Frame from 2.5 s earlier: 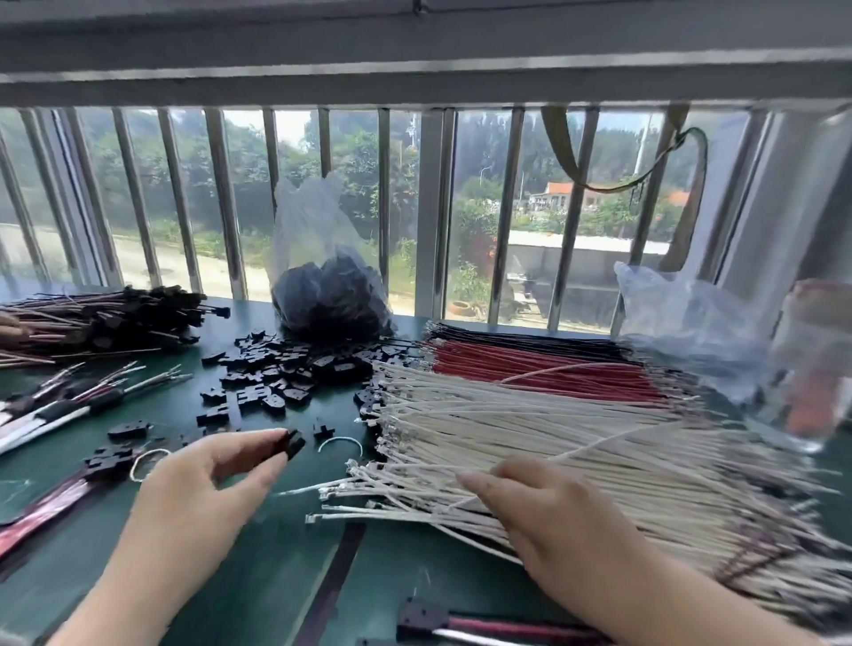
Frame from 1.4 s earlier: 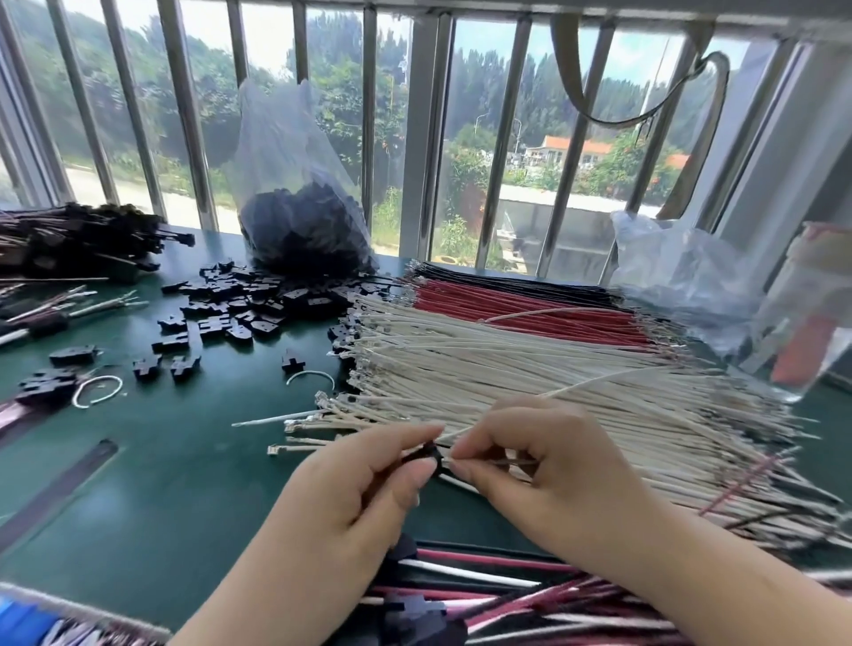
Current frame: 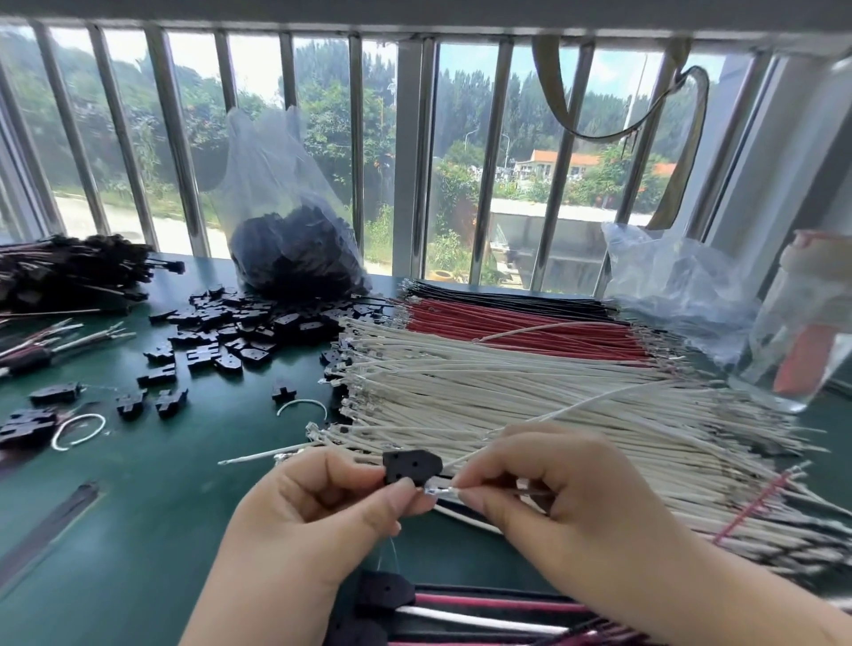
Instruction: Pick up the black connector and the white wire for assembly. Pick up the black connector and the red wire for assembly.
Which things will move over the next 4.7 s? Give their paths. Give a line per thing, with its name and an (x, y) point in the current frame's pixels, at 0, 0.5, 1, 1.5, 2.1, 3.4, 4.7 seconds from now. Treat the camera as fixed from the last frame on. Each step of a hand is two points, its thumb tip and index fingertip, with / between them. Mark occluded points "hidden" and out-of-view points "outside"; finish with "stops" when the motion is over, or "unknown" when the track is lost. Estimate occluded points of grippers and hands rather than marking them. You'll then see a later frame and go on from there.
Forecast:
black connector: (411, 466) (418, 482) (428, 490) (434, 493) (441, 499) hidden (362, 456)
white wire: (530, 491) (533, 500) (554, 510) (546, 503) (541, 511) hidden hidden
left hand: (442, 545)/(395, 504) (447, 575)/(412, 520) (450, 578)/(412, 539) (451, 546)/(415, 517) (446, 502)/(405, 528) unknown
right hand: (456, 501)/(440, 481) (464, 508)/(463, 508) (483, 503)/(487, 508) (471, 515)/(487, 525) (465, 501)/(490, 497) unknown

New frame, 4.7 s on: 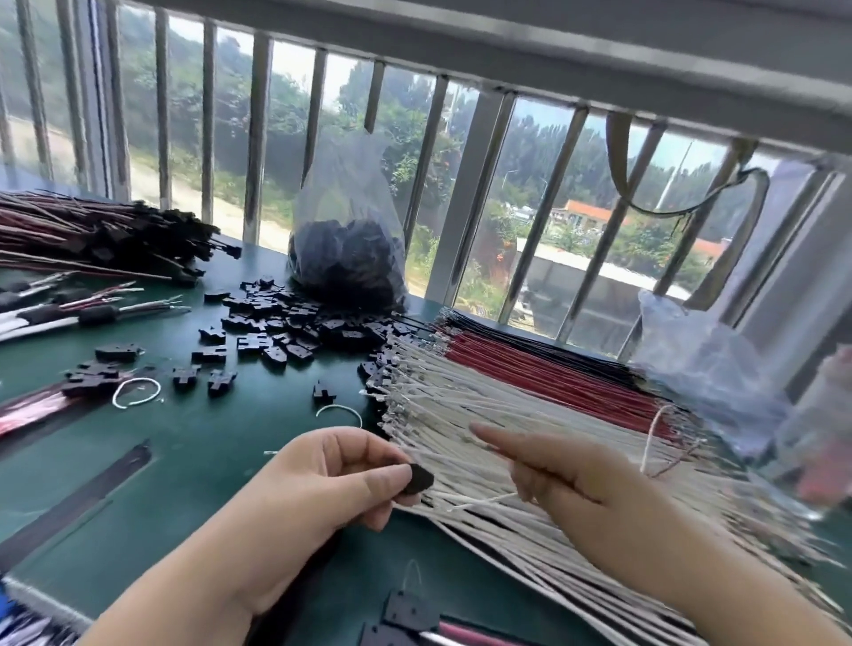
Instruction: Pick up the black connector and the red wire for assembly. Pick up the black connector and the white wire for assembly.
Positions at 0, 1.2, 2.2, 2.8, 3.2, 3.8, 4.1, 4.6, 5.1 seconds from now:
black connector: (415, 478) (427, 500) (431, 517) hidden hidden (424, 495) (428, 493) (424, 488) (434, 504)
white wire: hidden hidden (590, 554) hidden hidden (502, 517) (485, 512) (485, 509) (474, 516)
red wire: (666, 466) (627, 484) (568, 522) hidden hidden (503, 499) (474, 498) (480, 493) (470, 508)
black wire: hidden hidden hidden hidden hidden (546, 472) (542, 481) (538, 491) (524, 506)
left hand: (413, 486)/(422, 478) (433, 510)/(434, 487) (451, 535)/(441, 505) unknown
right hand: (505, 469)/(461, 439) (465, 500)/(456, 503) (537, 410)/(523, 424) unknown

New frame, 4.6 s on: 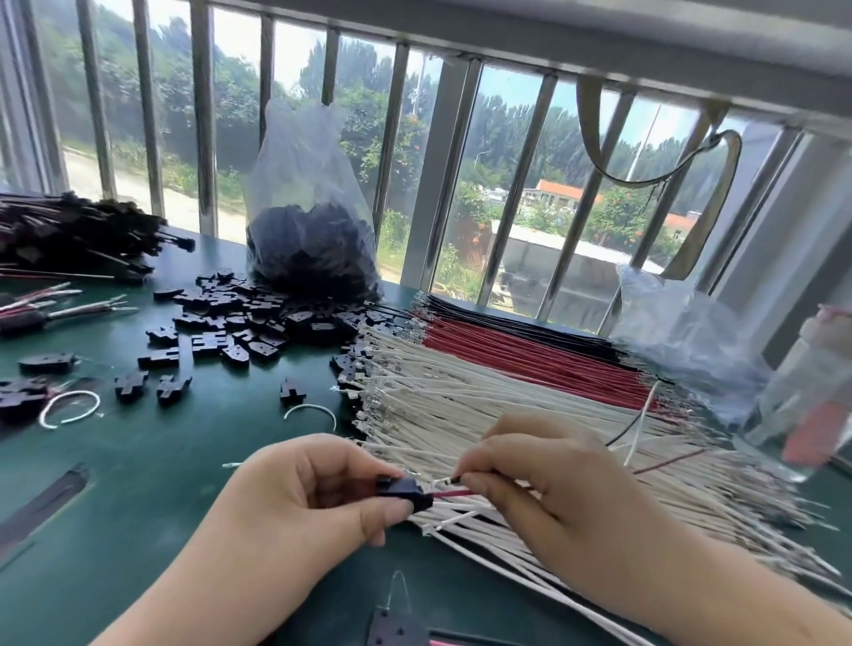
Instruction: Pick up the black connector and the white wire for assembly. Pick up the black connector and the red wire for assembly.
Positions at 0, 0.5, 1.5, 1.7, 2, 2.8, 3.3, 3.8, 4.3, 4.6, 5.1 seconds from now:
black connector: (403, 493) (416, 509) (320, 437) (311, 430) hidden hidden hidden hidden hidden hidden hidden
white wire: (473, 510) (461, 519) (486, 459) (504, 453) hidden hidden hidden hidden hidden hidden hidden
red wire: (466, 493) (456, 511) (463, 446) (483, 445) hidden hidden hidden hidden hidden hidden hidden
black wire: (530, 485) (516, 503) (463, 442) (483, 440) hidden hidden hidden hidden hidden hidden hidden
black connector: hidden hidden hidden hidden hidden hidden (293, 492) (311, 558) (323, 569) (378, 507) (387, 527)
white wire: hidden hidden hidden hidden hidden (461, 514) (426, 514) (414, 552) (483, 513) (552, 516) (553, 534)
left hand: (430, 525)/(416, 482) (430, 532)/(429, 494) (329, 431)/(333, 438) (302, 411)/(316, 402) (376, 617)/(429, 555) (299, 397)/(285, 383) (324, 547)/(319, 455) (317, 603)/(343, 537) (314, 561)/(353, 542) (390, 533)/(407, 483) outside/(418, 512)
right hand: (457, 476)/(445, 485) (451, 493)/(443, 508) (487, 502)/(501, 483) (623, 485)/(628, 512) (609, 587)/(590, 545) (480, 635)/(482, 602) (444, 533)/(432, 535) (412, 554)/(448, 577) (462, 509)/(411, 511) (465, 531)/(442, 505) (452, 570)/(445, 563)

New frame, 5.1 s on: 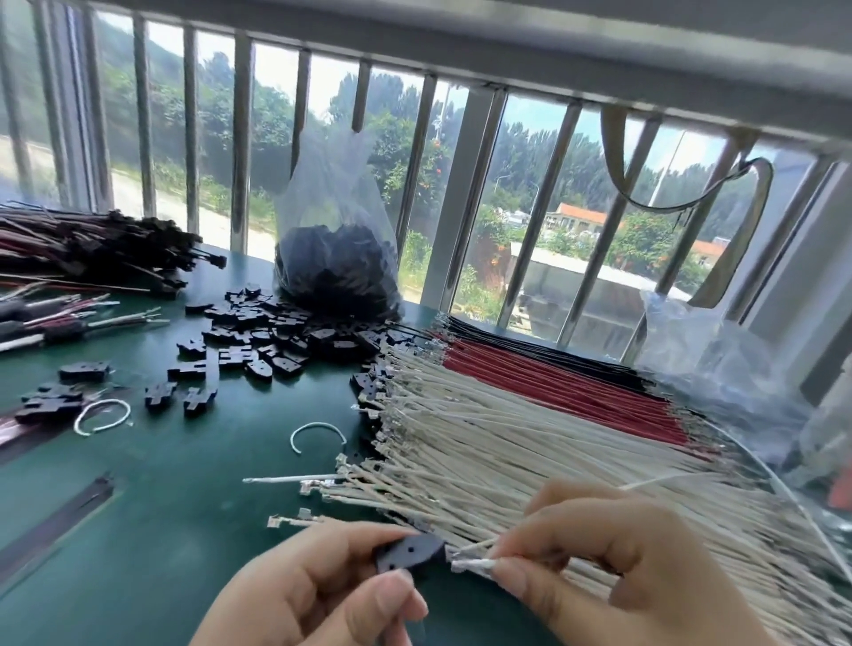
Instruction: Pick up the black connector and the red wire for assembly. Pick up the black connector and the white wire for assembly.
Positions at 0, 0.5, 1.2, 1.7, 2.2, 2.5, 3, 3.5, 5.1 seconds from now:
black connector: (410, 554) (422, 578) (428, 583) hidden hidden hidden (402, 566) (414, 599) (408, 567)
white wire: (583, 573) (577, 601) (563, 612) hidden hidden hidden (593, 567) (526, 604) (489, 603)
red wire: hidden hidden hidden hidden hidden hidden (500, 493) (591, 569) (570, 584)
left hand: outside/(439, 539) outside/(454, 563) (431, 638)/(455, 570) unknown
right hand: (476, 605)/(468, 596) (495, 610)/(463, 609) outside unknown

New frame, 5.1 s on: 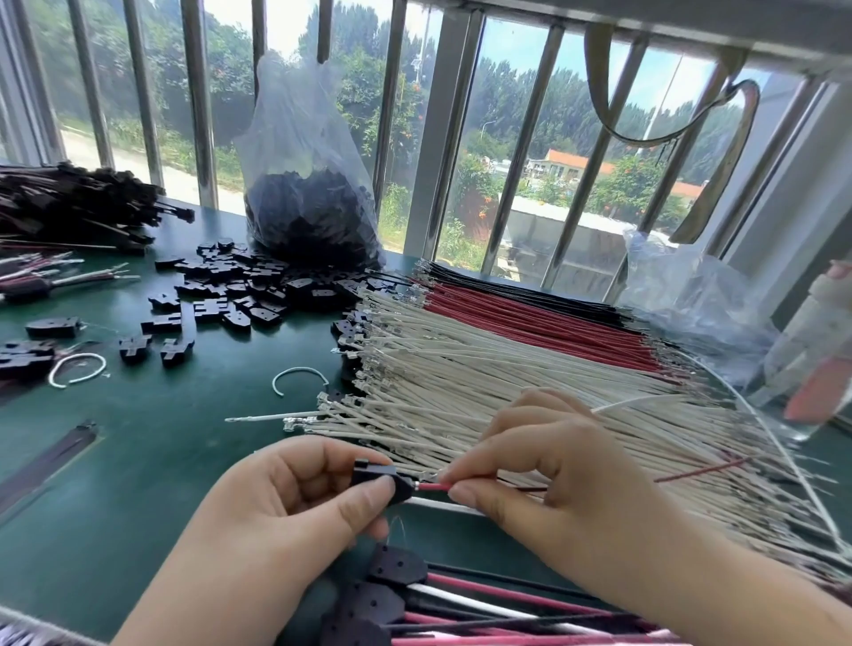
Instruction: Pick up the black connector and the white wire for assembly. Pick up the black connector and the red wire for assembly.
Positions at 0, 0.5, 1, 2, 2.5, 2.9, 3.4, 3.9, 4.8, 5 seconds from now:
black connector: (383, 482) (384, 490) (381, 486) (377, 478) (389, 514) (394, 515) (405, 532) (389, 507) hidden hidden
white wire: (459, 507) (422, 523) (454, 509) (518, 483) (483, 515) (463, 524) (456, 545) (451, 519) hidden hidden
red wire: (535, 489) (620, 502) (590, 490) (535, 470) (493, 506) (455, 516) (722, 523) (699, 529) hidden hidden
black wire: hidden hidden hidden (483, 351) (662, 433) (546, 478) (523, 495) (518, 488) hidden hidden
black connector: (134, 348) (134, 348) (134, 348) (134, 348) (134, 348) (134, 348) (134, 348) (134, 348) (176, 344) (186, 343)
white wire: hidden hidden hidden hidden hidden hidden hidden hidden (461, 463) (472, 421)
left hand: (405, 523)/(404, 465) (414, 508)/(411, 471) unknown
right hand: (434, 500)/(423, 477) (416, 506)/(422, 511) unknown

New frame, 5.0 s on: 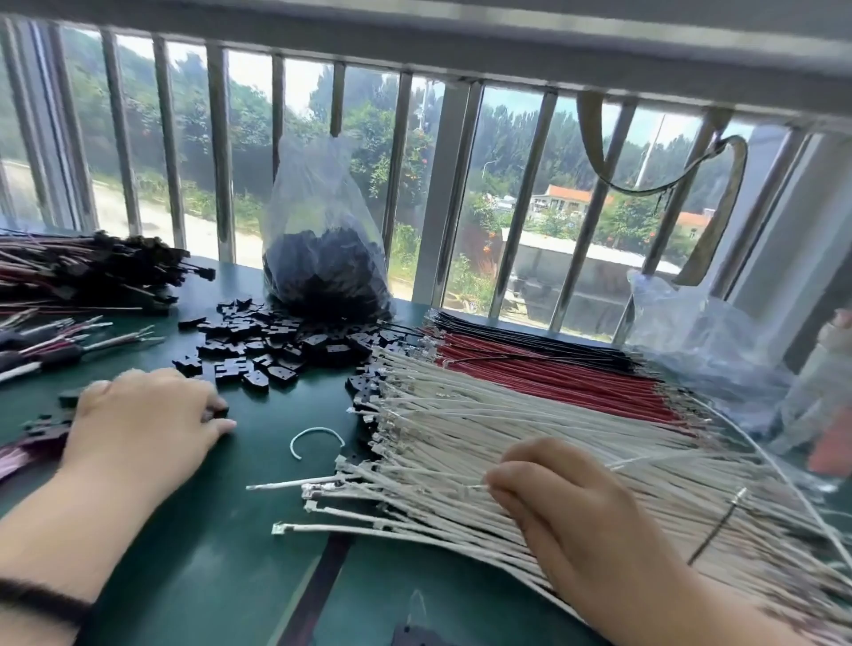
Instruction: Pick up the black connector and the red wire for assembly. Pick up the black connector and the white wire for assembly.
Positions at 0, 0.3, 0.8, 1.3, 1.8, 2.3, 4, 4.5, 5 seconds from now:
black connector: (209, 409) (222, 408) (424, 545) (423, 535) (421, 549) (427, 570) (446, 558) hidden hidden
white wire: (490, 489) (546, 501) (553, 541) (545, 554) (563, 565) (549, 571) (556, 574) hidden hidden
left hand: (233, 416)/(218, 407) (234, 438)/(244, 402) (459, 585)/(464, 527) (482, 600)/(476, 498) (489, 602)/(466, 532) (498, 622)/(481, 534) (458, 594)/(478, 543) unknown
right hand: (496, 486)/(484, 481) (491, 490)/(472, 480) (486, 515)/(482, 516) (476, 530)/(473, 532) (482, 536)/(483, 540) (472, 559)/(470, 567) (475, 567)/(487, 579) unknown

